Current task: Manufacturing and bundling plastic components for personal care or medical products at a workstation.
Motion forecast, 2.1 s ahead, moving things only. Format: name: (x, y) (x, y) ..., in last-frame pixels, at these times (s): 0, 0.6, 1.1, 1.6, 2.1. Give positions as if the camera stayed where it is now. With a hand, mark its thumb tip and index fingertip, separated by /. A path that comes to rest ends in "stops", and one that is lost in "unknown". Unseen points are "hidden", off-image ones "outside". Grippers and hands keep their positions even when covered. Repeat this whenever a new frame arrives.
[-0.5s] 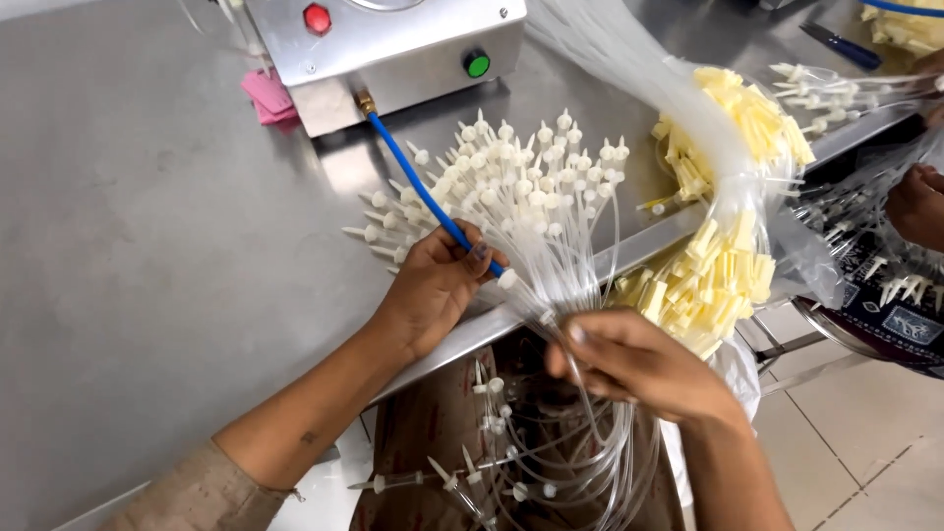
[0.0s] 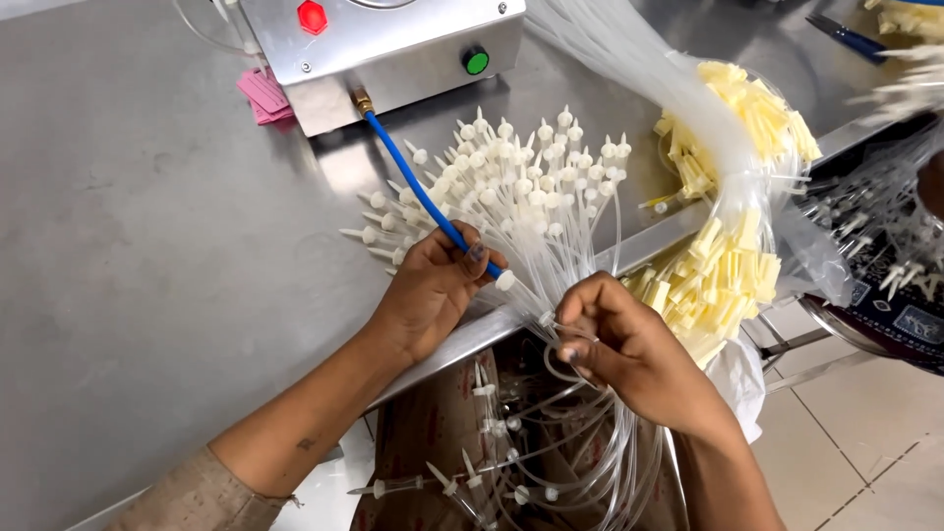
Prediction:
clear tube with white spike and drip chamber: (531, 304) (553, 426) hidden hidden hidden
small bunch of clear tubes with white spikes: hidden hidden hidden (656, 262) outside
left hand: (483, 253)/(474, 243) (481, 252)/(474, 243) (472, 233)/(494, 248) (594, 296)/(592, 250) (590, 275)/(565, 274)
right hand: (561, 352)/(567, 328) (604, 386)/(607, 390) (577, 242)/(620, 164) (677, 256)/(670, 222) outside

